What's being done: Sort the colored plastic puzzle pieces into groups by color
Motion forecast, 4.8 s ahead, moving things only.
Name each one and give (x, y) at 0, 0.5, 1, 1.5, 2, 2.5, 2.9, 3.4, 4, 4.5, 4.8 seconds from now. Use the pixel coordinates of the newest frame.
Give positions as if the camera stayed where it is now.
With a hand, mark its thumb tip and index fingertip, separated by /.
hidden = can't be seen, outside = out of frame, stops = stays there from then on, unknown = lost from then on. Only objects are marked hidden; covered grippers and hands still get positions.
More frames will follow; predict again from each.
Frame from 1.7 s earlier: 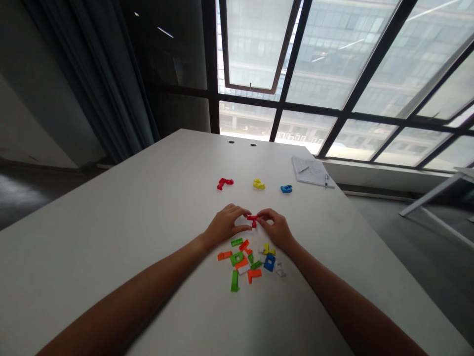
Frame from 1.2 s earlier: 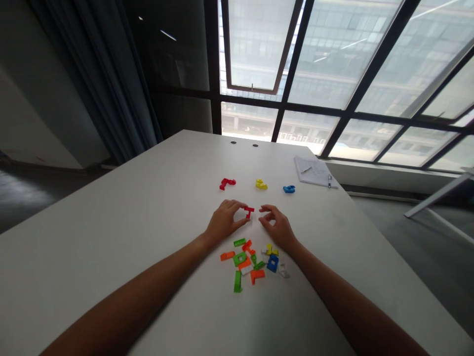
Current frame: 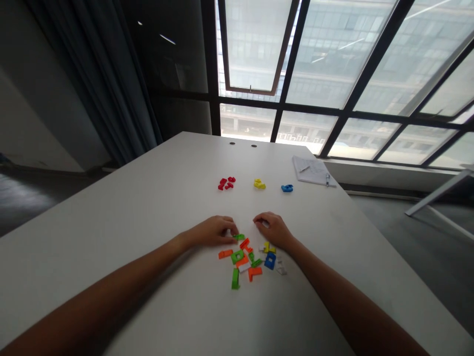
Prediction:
short green puzzle piece: (239, 237) (252, 222) (255, 220) (253, 220) (234, 207) (225, 208) stops
orange T-shaped puzzle piece: (245, 245) (245, 245) (245, 245) (245, 245) (245, 245) (248, 238) (255, 221) (252, 224) (253, 221) (258, 215) (256, 213)
left hand: (237, 244)/(238, 240) (253, 227)/(252, 223) (252, 222)/(251, 218) (251, 223)/(251, 219) (231, 210)/(230, 207) (231, 210)/(227, 204) (255, 223)/(254, 219) (252, 224)/(255, 221) (255, 228)/(252, 216) (249, 221)/(251, 208) (247, 218)/(250, 212)
right hand: (258, 223)/(254, 223) (254, 228)/(254, 218) (259, 223)/(258, 220) (259, 222)/(258, 219) (255, 228)/(252, 227) (251, 232)/(250, 232) (258, 220)/(259, 219) (256, 229)/(253, 217) (257, 223)/(257, 219) (264, 218)/(262, 217) (249, 236)/(244, 235)

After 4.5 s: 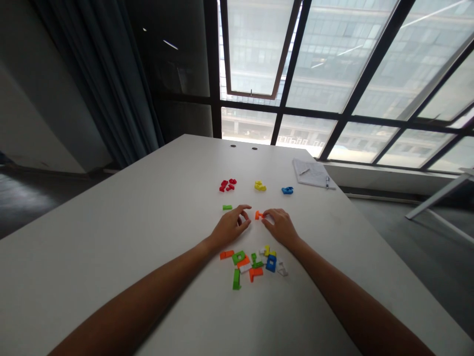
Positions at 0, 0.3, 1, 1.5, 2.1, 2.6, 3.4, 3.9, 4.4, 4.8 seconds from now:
orange puzzle piece: (227, 254) (227, 254) (252, 217) (255, 220) (265, 212) (260, 216) stops
orange puzzle piece: (243, 262) (243, 262) (243, 262) (243, 262) (243, 262) (243, 262) (244, 265) (260, 222) (258, 224) (264, 217)
left hand: (249, 221)/(252, 209) (248, 218)/(251, 212) (249, 220)/(251, 214) (251, 222)/(252, 218) (247, 216)/(248, 212) (248, 219)/(250, 218) (249, 223)/(252, 221) (252, 227)/(254, 218) (253, 226)/(254, 222) (249, 221)/(251, 214)
right hand: (264, 218)/(263, 217) (250, 236)/(245, 235) (255, 224)/(250, 224) (262, 224)/(258, 218) (272, 215)/(270, 214) (263, 227)/(259, 228) (251, 265)/(245, 259) (265, 225)/(263, 221) (262, 228)/(262, 220) (271, 221)/(268, 217)

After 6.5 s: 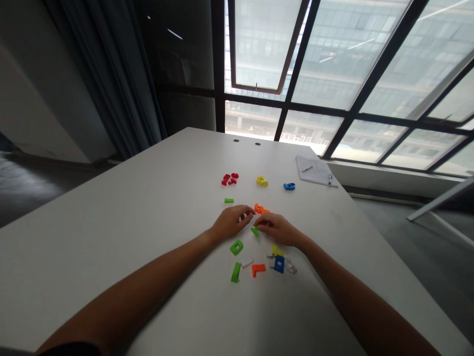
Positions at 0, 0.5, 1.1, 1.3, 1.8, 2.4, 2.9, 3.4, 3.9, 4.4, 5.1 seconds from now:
green L-shaped puzzle piece: (256, 230) (257, 217) (258, 216) (258, 215) (254, 214) (227, 205) stops
green square puzzle piece with hole: (237, 247) (237, 247) (237, 247) (237, 247) (237, 247) (237, 247) (239, 247) (249, 228) (254, 224) (247, 224) (230, 206)
left hand: (253, 216)/(255, 215) (258, 222)/(252, 219) (256, 220)/(256, 211) (255, 220)/(257, 209) (253, 219)/(251, 209) (230, 210)/(227, 198) (241, 252)/(230, 238) (248, 235)/(252, 223) (252, 230)/(252, 217) (249, 227)/(250, 222) (243, 247)/(241, 243)
right hand: (259, 228)/(254, 228) (259, 220)/(260, 217) (262, 220)/(265, 213) (264, 219)/(264, 214) (264, 218)/(263, 214) (262, 223)/(260, 222) (261, 227)/(259, 228) (260, 231)/(255, 224) (259, 230)/(258, 222) (261, 227)/(258, 216) (260, 228)/(257, 228)

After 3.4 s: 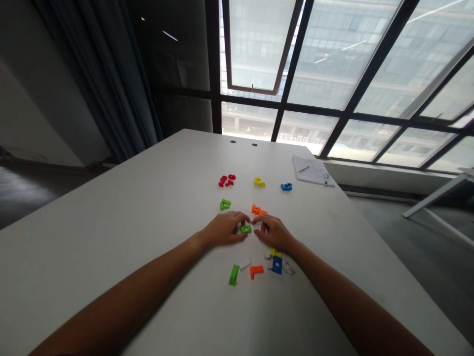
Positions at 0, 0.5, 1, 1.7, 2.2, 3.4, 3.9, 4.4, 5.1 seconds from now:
green square puzzle piece with hole: (245, 229) (250, 226) (243, 226) (226, 207) stops
long green puzzle piece: (233, 275) (233, 275) (233, 275) (233, 275) (238, 242) (251, 226) (229, 206) stops
white puzzle piece: (245, 264) (245, 264) (245, 264) (245, 264) (245, 264) (245, 264) (245, 264) (249, 253) (254, 225)
left hand: (246, 236)/(249, 224) (249, 231)/(249, 219) (246, 228)/(248, 223) (241, 249)/(239, 245) (237, 252)/(241, 242) (248, 229)/(252, 221) (231, 206)/(229, 200) (249, 265)/(240, 250) (254, 231)/(252, 226)

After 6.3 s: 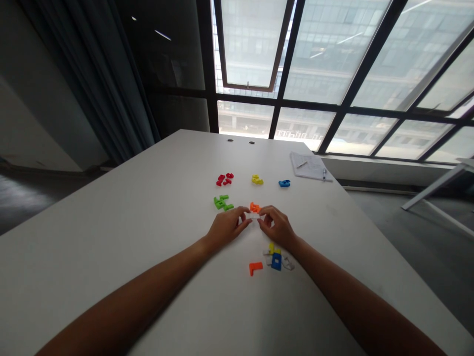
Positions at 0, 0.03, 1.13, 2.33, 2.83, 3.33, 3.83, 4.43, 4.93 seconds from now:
white puzzle piece: (253, 217) (253, 214) (277, 213) (286, 202) stops
white puzzle piece: (267, 252) (267, 252) (266, 247) (255, 219) (255, 218) (281, 203) stops
left hand: (250, 221)/(249, 214) (250, 221)/(249, 213) (265, 251)/(267, 245) (254, 227)/(253, 215) (253, 224)/(253, 212) (250, 224)/(254, 216) (251, 227)/(255, 224) (250, 229)/(255, 227) (269, 252)/(276, 237)
right hand: (261, 219)/(260, 216) (262, 217)/(261, 214) (270, 211)/(268, 213) (260, 218)/(258, 217) (260, 222)/(258, 216) (285, 204)/(284, 204) (285, 207)/(286, 193) (288, 206)/(285, 194) (288, 203)/(282, 197)

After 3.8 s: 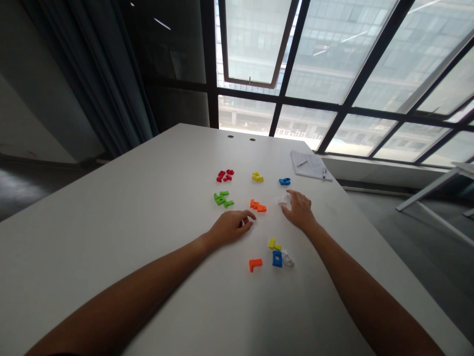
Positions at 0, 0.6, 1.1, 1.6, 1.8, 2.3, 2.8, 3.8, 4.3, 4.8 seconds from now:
yellow puzzle piece: (274, 244) (274, 244) (274, 244) (258, 214) (257, 214) (263, 203) (257, 183) stops
blue square puzzle piece with hole: (277, 258) (277, 258) (277, 258) (277, 258) (277, 258) (277, 258) (277, 258) (266, 222) (259, 219) (259, 219)
left hand: (251, 224)/(255, 221) (250, 225)/(255, 224) (269, 249)/(275, 234) (254, 221)/(256, 211) (254, 219)/(257, 209) (253, 223)/(247, 225) (255, 232)/(250, 232) (259, 232)/(261, 217) (258, 226)/(259, 213) (257, 226)/(258, 215)
right hand: (284, 205)/(287, 191) (288, 204)/(285, 192) (288, 201)/(282, 194) (264, 218)/(260, 214) (263, 218)/(259, 214) (271, 206)/(269, 206) (263, 183)/(261, 183) (269, 230)/(269, 219) (262, 224)/(261, 216) (262, 226)/(261, 214)

